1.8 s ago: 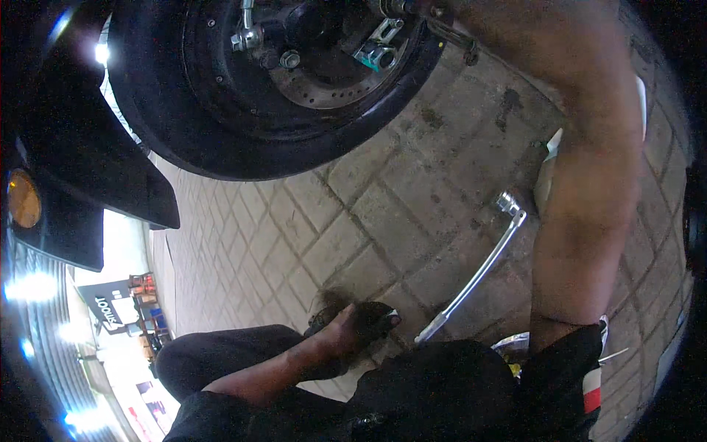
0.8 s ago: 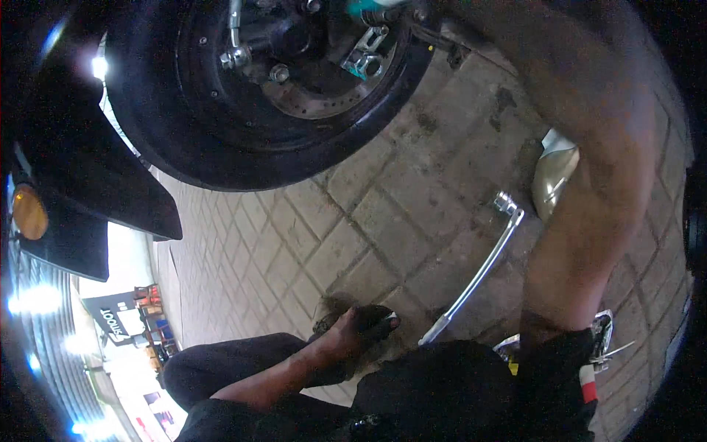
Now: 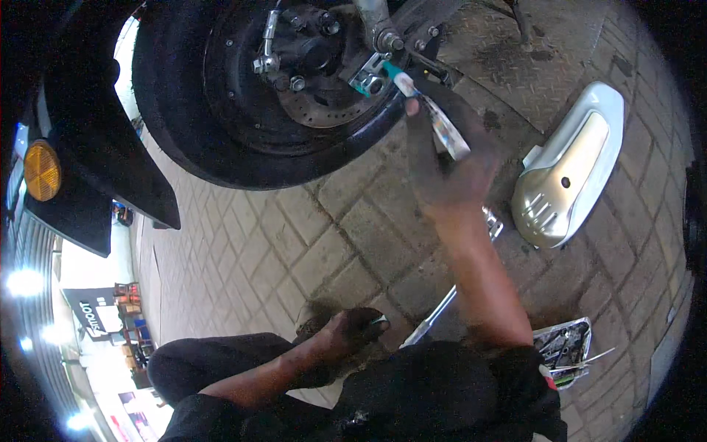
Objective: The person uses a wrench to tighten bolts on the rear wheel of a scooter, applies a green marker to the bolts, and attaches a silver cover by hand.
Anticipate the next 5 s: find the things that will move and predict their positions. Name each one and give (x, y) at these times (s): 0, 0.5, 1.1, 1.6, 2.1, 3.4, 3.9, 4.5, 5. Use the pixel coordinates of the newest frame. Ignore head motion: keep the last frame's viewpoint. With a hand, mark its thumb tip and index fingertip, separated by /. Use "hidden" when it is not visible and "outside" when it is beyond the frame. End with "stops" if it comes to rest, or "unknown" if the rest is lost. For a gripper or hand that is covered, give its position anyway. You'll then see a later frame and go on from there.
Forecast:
white paint marker with green tip: (429, 109) (404, 111) (489, 69) (507, 54) (525, 57) (450, 39) (397, 20) (503, 30) (496, 228)
small marker cap: (380, 319) (376, 321) (377, 321) (376, 321) (374, 321) (375, 321) (378, 324) (363, 306) (402, 238)
left hand: (388, 325)/(381, 322) (384, 325)/(378, 324) (385, 326)/(381, 323) (384, 326)/(379, 322) (385, 324)/(379, 323) (380, 327)/(378, 321) (385, 331)/(381, 325) (374, 310)/(371, 299) (404, 252)/(408, 231)
right hand: (415, 110)/(423, 91) (399, 104)/(403, 86) (473, 57)/(474, 59) (488, 42)/(486, 38) (501, 47)/(512, 45) (402, 38)/(416, 18) (359, 27)/(364, 2) (502, 31)/(513, 23) (514, 211)/(509, 216)

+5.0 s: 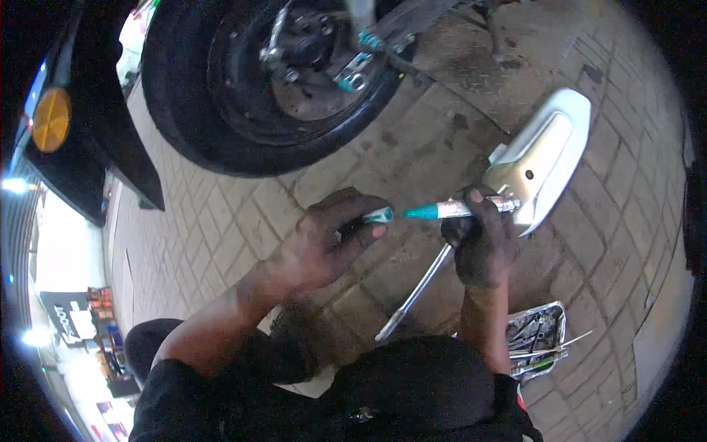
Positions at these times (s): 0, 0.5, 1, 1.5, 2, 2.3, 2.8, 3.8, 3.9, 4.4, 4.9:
white paint marker with green tip: (464, 208) (461, 208) (405, 218) (387, 182) (362, 345) (326, 293) (293, 281) (434, 344) (445, 347) hidden hidden
small marker cap: (379, 215) (383, 223) (307, 252) (302, 261) (298, 270) (273, 243) (262, 250) hidden hidden hidden hidden
left hand: (381, 227)/(384, 210) (385, 232)/(393, 217) (313, 256)/(325, 247) (278, 244)/(292, 244) (286, 270)/(310, 272) (260, 245)/(286, 240) (260, 257)/(275, 251) (290, 269)/(310, 267) (287, 284)/(308, 283) (289, 257)/(305, 246) (299, 305)/(304, 297)
right hand: (479, 189)/(475, 195) (471, 193)/(466, 201) (386, 228)/(392, 224) (345, 219)/(379, 223) (294, 339)/(314, 335) (282, 282)/(298, 277) (273, 273)/(285, 267) (477, 327)/(503, 326) (485, 306)/(513, 304) (526, 232)/(532, 237) (549, 211)/(549, 217)

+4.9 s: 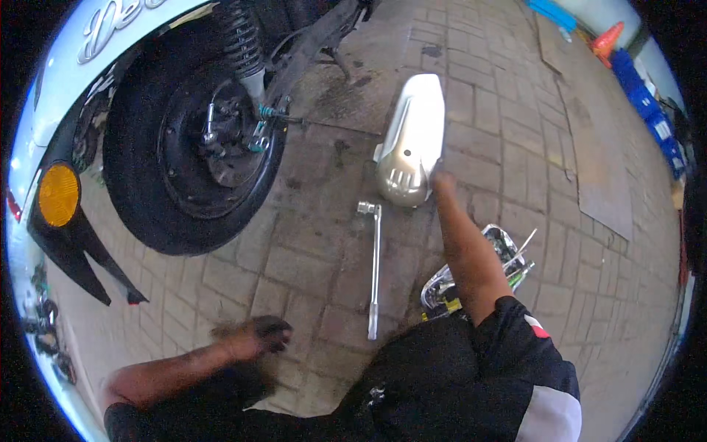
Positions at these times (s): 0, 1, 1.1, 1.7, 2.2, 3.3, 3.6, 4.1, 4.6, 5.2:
silver and white swingarm cover: (412, 140) (389, 125) (398, 125) (403, 140) (341, 138) (293, 114) (283, 113) (295, 103) stops
small dark bolt: hidden hidden hidden hidden hidden hidden hidden (326, 117) (305, 125) (305, 123)
left hand: (290, 338)/(289, 334) (390, 188)/(371, 171) (385, 199)/(361, 173) (376, 226)/(358, 193) (332, 225)/(296, 199) (287, 172)/(229, 169) (274, 171)/(226, 162) (273, 169)/(232, 161) stops
right hand: (437, 169)/(440, 173) (423, 157)/(400, 159) (420, 149)/(391, 153) (413, 156)/(389, 155) (379, 158)/(365, 158) (352, 53)/(333, 70) (348, 109)/(344, 105) (332, 121)/(327, 124) (315, 135)/(313, 126) (316, 141)/(311, 128)

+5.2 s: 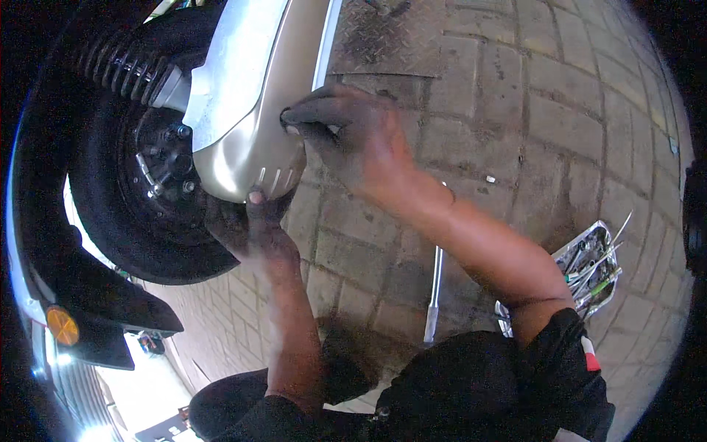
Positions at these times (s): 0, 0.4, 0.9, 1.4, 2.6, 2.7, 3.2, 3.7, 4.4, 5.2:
silver and white swingarm cover: (260, 94) (258, 100) (254, 104) (276, 66) (265, 92) stops
black T-handle socket wrench: hidden hidden hidden (576, 336) (554, 331) (571, 314) (454, 182) (437, 172) (449, 166) (437, 167)
left hand: (256, 191)/(214, 189) (258, 193)/(216, 188) (257, 189)/(229, 180) (259, 186)/(223, 180) (530, 329)/(532, 325) (515, 285)/(528, 287) (349, 135)/(356, 120) (488, 177)/(505, 156) (496, 168)/(513, 161) (489, 161)/(504, 157)
right hand: (310, 139)/(297, 121) (307, 134)/(302, 118) (297, 119)/(305, 113) (291, 119)/(302, 115) (597, 326)/(594, 323) (610, 315)/(607, 306) (551, 240)/(558, 221) (590, 229)/(599, 182) (581, 225)/(608, 209) (596, 218)/(612, 188)

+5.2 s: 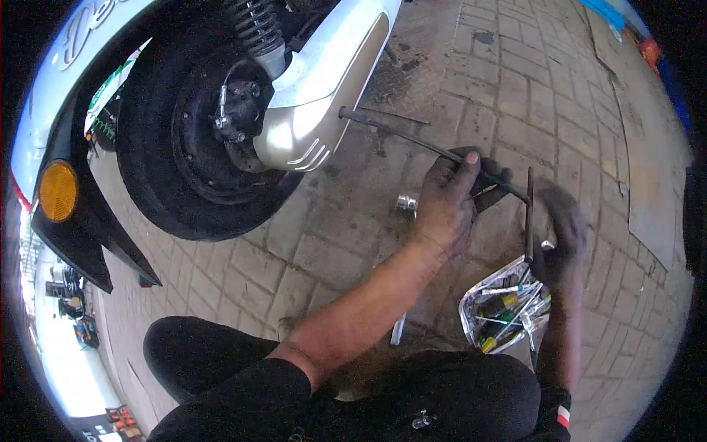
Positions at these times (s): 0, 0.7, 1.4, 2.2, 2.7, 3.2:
black T-handle socket wrench: (444, 154) (451, 150) (436, 151) (454, 149) (462, 148) (511, 272)
left hand: (473, 155)/(481, 158) (478, 157)/(485, 158) (478, 159)/(484, 160) (562, 202)/(545, 137) (545, 220)/(537, 212) (452, 271)/(450, 246)
right hand: (540, 200)/(549, 180) (552, 201)/(542, 197) (544, 204)/(544, 197) (540, 199)/(525, 204) (534, 202)/(522, 195) (551, 276)/(537, 277)

